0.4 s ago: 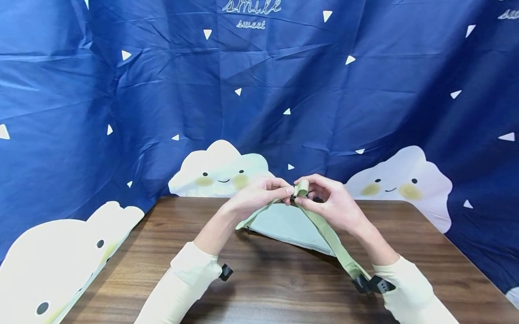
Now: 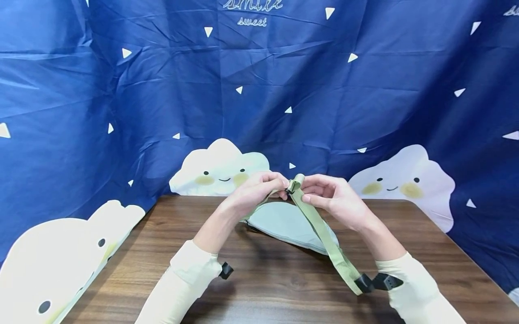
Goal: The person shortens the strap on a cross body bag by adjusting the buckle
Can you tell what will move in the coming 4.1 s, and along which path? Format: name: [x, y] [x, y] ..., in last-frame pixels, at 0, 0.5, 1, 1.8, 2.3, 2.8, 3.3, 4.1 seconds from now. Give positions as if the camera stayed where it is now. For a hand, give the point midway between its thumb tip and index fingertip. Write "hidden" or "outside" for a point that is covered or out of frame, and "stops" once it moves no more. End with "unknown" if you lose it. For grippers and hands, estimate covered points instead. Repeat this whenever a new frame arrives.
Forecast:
left hand: [294, 188] [280, 176] [284, 175] [296, 189] [300, 190] [296, 187] [299, 189] [298, 191]

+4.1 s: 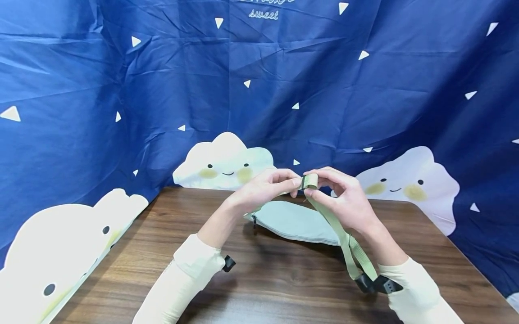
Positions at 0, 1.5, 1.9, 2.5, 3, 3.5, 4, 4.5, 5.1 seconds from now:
light green crossbody bag: [298, 222] [300, 227] [299, 228] [294, 227] [294, 227] [287, 223] [282, 212] [279, 213] [277, 214]
left hand: [306, 188] [310, 186] [308, 187] [300, 177] [298, 175] [287, 185] [277, 182] [270, 178] [277, 180]
right hand: [312, 186] [319, 178] [313, 186] [316, 183] [312, 189] [305, 200] [303, 210] [318, 202] [311, 200]

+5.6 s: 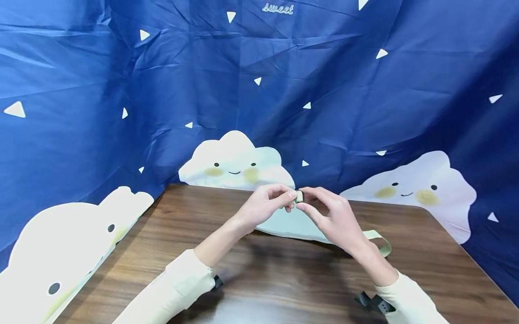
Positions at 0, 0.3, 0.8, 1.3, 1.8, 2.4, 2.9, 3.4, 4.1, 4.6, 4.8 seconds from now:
light green crossbody bag: [295, 223] [294, 224] [297, 224] [300, 223] [305, 224] [317, 223] [319, 225] [310, 232] stops
left hand: [302, 198] [299, 204] [301, 204] [298, 204] [289, 217] [284, 202] [306, 204] [310, 205] [312, 210] [316, 204] [316, 205]
right hand: [305, 200] [310, 199] [311, 198] [314, 197] [343, 175] [375, 159] [346, 177] [319, 202] [316, 207] [320, 206] [321, 204]

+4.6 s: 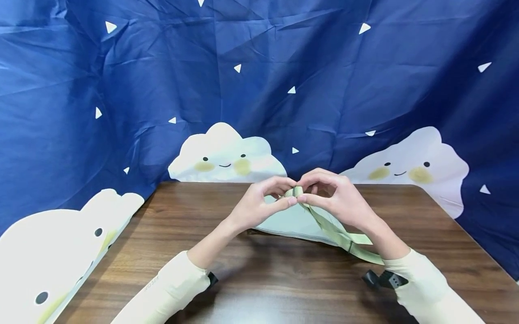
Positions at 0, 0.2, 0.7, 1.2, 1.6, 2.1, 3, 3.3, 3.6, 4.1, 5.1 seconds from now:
left hand: [301, 193] [301, 194] [295, 190] [288, 182] [276, 171] [286, 180] [289, 193] [287, 193] [288, 192] [293, 196] [292, 199]
right hand: [304, 195] [306, 193] [308, 186] [305, 192] [325, 191] [310, 192] [303, 194] [300, 195] [300, 194] [296, 196] [296, 200]

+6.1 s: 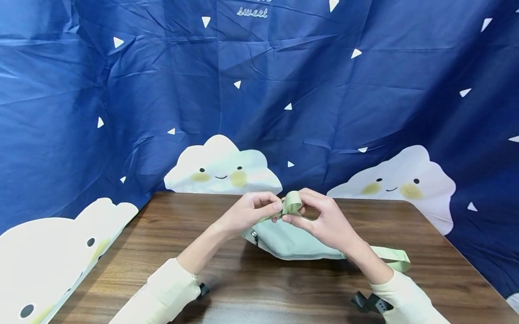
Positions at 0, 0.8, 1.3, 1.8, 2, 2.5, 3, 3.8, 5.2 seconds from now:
left hand: [287, 209] [271, 189] [273, 188] [285, 200] [282, 202] [283, 208] stops
right hand: [292, 216] [313, 207] [316, 206] [289, 203] [292, 202] [293, 203] [289, 205] [289, 210] [291, 214]

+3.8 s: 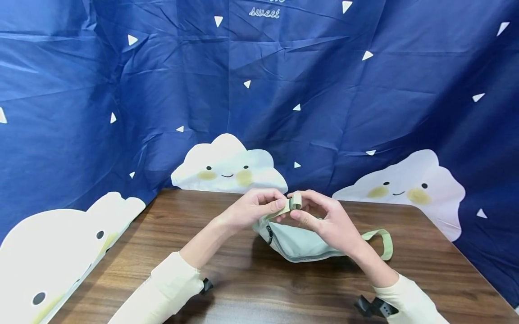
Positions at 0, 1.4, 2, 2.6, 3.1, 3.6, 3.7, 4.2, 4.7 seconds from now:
light green crossbody bag: [303, 243] [307, 246] [307, 245] [305, 243] [310, 245] stops
left hand: [291, 210] [292, 209] [289, 203] [280, 197] [294, 205] [297, 209] stops
right hand: [297, 210] [299, 214] [308, 208] [334, 216] [304, 207] stops

